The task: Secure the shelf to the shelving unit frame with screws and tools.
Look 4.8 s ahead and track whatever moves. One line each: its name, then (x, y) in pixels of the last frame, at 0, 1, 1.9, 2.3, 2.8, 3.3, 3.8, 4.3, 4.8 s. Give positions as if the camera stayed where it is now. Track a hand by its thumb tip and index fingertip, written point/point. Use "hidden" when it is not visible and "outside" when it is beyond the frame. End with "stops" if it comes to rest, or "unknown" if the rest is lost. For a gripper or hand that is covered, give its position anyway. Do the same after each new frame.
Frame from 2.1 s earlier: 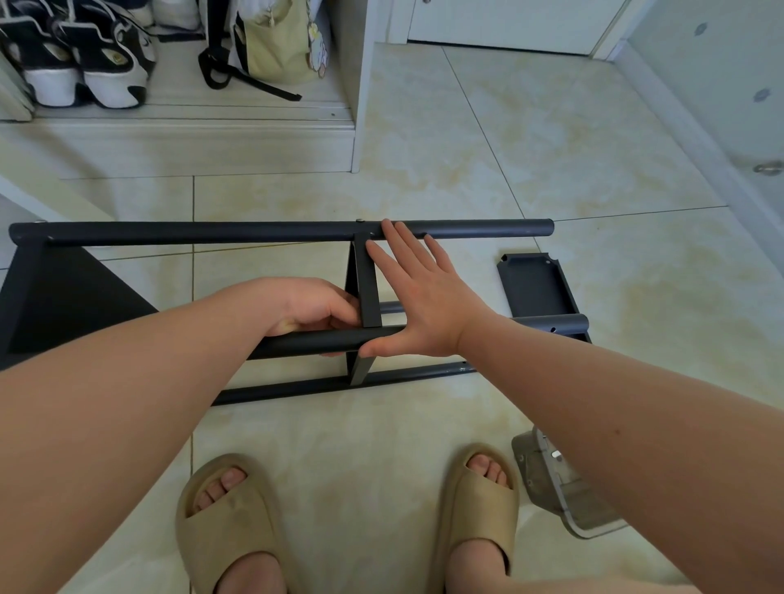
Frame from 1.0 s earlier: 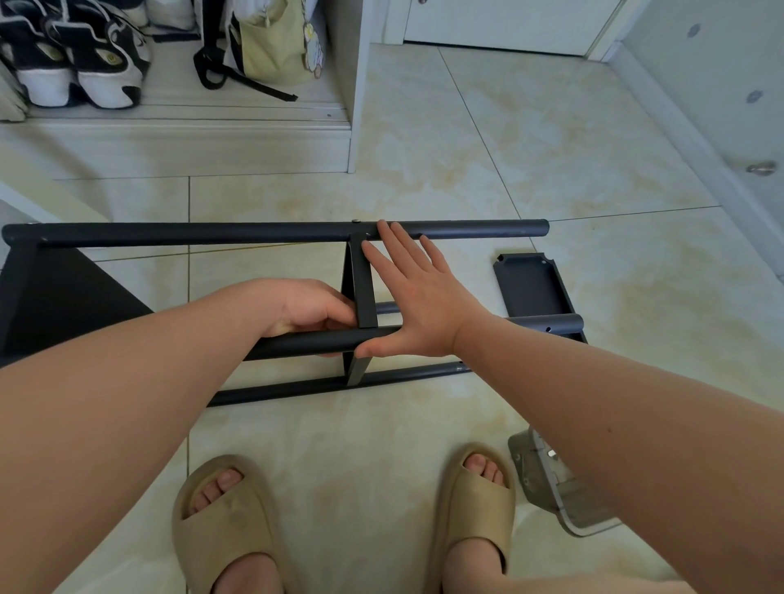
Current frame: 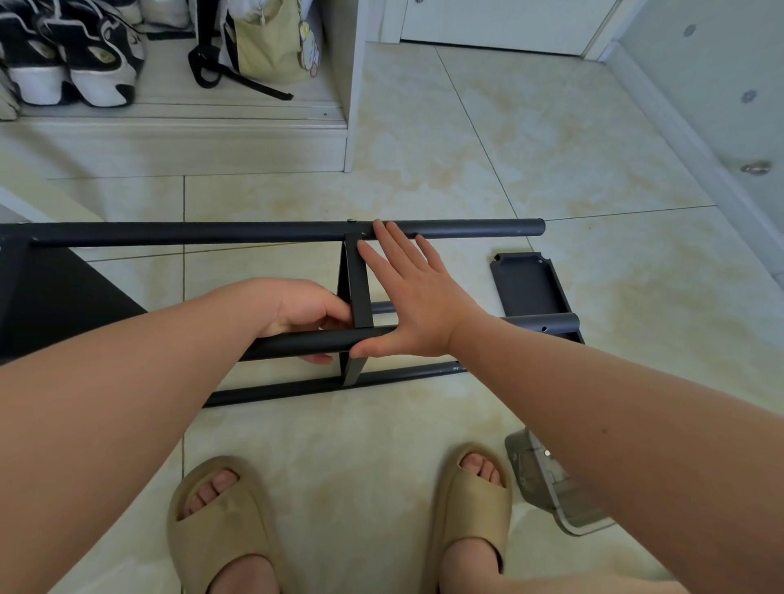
black metal shelving frame: (350, 288) (349, 287) (351, 288) (350, 288) (332, 311) (328, 326) (314, 312) (315, 316) (298, 283)
left hand: (354, 325)/(362, 335) (350, 330)/(360, 332) (354, 329)/(361, 337) (343, 321)/(358, 317) (322, 363)/(282, 364) (290, 296)/(286, 291) (275, 211)/(272, 205) (283, 213)/(277, 203) (407, 281)/(404, 245)
right hand: (348, 345)/(364, 237) (349, 345)/(364, 237) (348, 346)/(364, 238) (349, 348)/(362, 239) (395, 375)/(364, 293) (435, 292)/(403, 255) (392, 211)/(383, 195) (369, 212)/(369, 196) (467, 300)/(473, 256)

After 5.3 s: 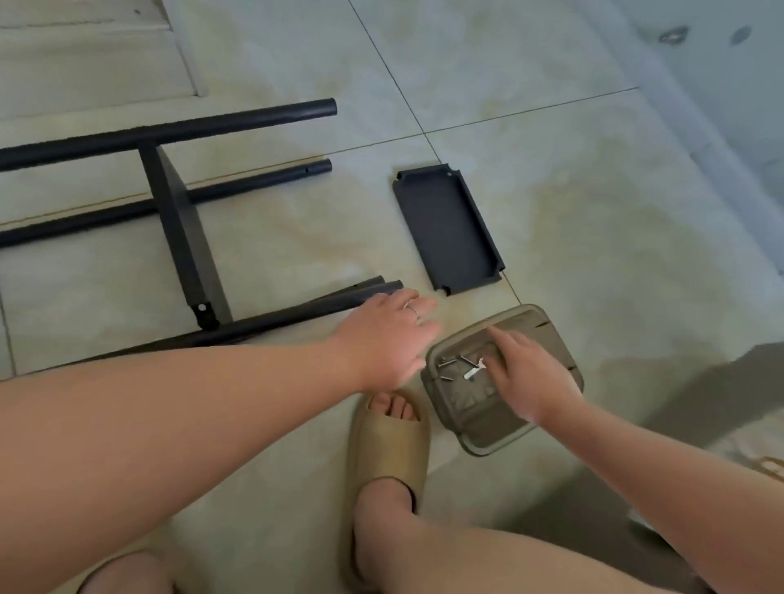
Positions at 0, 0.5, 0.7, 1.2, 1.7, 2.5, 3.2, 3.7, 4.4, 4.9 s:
black metal shelving frame: (153, 239) (153, 239) (153, 239) (153, 239) (153, 239) (152, 250) (142, 250) (137, 251) (133, 252) (125, 253)
silver screw: hidden hidden hidden (441, 332) (211, 327) (183, 347) (178, 348) (173, 346) stops
left hand: (424, 356)/(432, 325) (443, 386)/(434, 373) (444, 386)/(436, 372) (368, 320)/(375, 294) (143, 271)/(138, 267) (191, 342)/(184, 344) (183, 344)/(187, 340) (181, 343)/(195, 332) (191, 337)/(206, 327) (189, 337)/(207, 327)
right hand: (486, 355)/(490, 326) (466, 363)/(469, 357) (472, 358)/(469, 354) (440, 338)/(442, 332) (236, 331)/(230, 331) (224, 360)/(213, 355) (206, 356)/(201, 357) (205, 351)/(192, 353) (206, 350)/(194, 350) (208, 346)/(197, 347)

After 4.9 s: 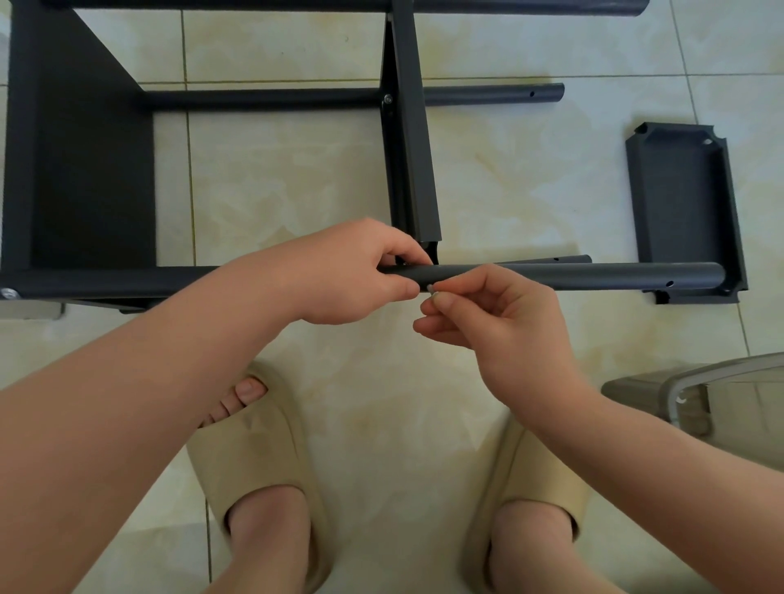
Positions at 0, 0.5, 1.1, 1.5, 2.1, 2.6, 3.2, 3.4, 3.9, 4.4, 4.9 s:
black metal shelving frame: (352, 151) (350, 151) (350, 150) (350, 150) (350, 149) (350, 148) (348, 144) (342, 144) (334, 143) stops
silver screw: (432, 290) (433, 290) (429, 289) (428, 288) (427, 274) (427, 268) (425, 259) (425, 261) stops
left hand: (423, 283)/(442, 275) (423, 285)/(441, 276) (422, 284)/(440, 275) (421, 285)/(428, 265) (430, 204)/(421, 236) (432, 208)/(416, 236) (427, 206)/(411, 230) (429, 202)/(407, 234) (567, 212)/(534, 156) (733, 417)/(760, 377) (670, 423)/(663, 404)
right hand: (442, 300)/(440, 300) (447, 299)/(443, 302) (439, 304)/(435, 309) (430, 291)/(452, 300) (430, 266)/(456, 260) (430, 260)/(455, 253) (427, 251)/(448, 247) (432, 254)/(449, 247) (600, 347)/(627, 263) (733, 442)/(754, 390) (677, 435)/(670, 415)

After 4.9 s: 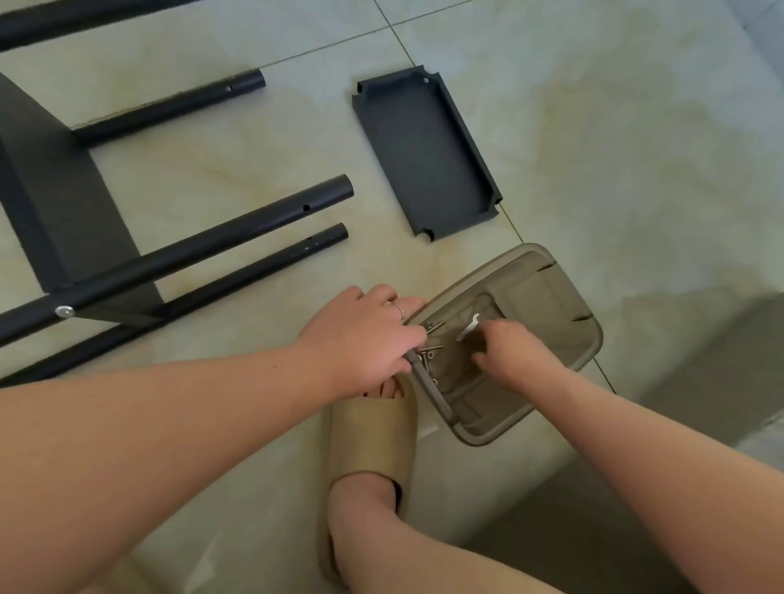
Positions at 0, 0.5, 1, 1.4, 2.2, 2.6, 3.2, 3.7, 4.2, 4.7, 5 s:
black metal shelving frame: (80, 202) (80, 202) (80, 202) (80, 202) (80, 202) (80, 202) (98, 207) stops
small silver nut: hidden hidden hidden (437, 329) (107, 235) outside (84, 274) hidden hidden hidden hidden
left hand: (415, 355)/(416, 339) (406, 344)/(414, 328) (404, 345)/(410, 330) (403, 347)/(415, 325) (118, 216)/(144, 231) outside (69, 283)/(105, 263) (75, 294)/(97, 282) (81, 288)/(94, 278) (82, 291)/(101, 282) (77, 295)/(102, 291)
right hand: (478, 353)/(476, 336) (431, 332)/(422, 324) (415, 332)/(423, 325) (434, 329)/(434, 329) (66, 222)/(15, 200) (89, 332)/(26, 218) (41, 322)/(2, 218) (40, 321)/(4, 213) (35, 324)/(4, 201) (43, 327)/(8, 205) (45, 326)/(6, 205)

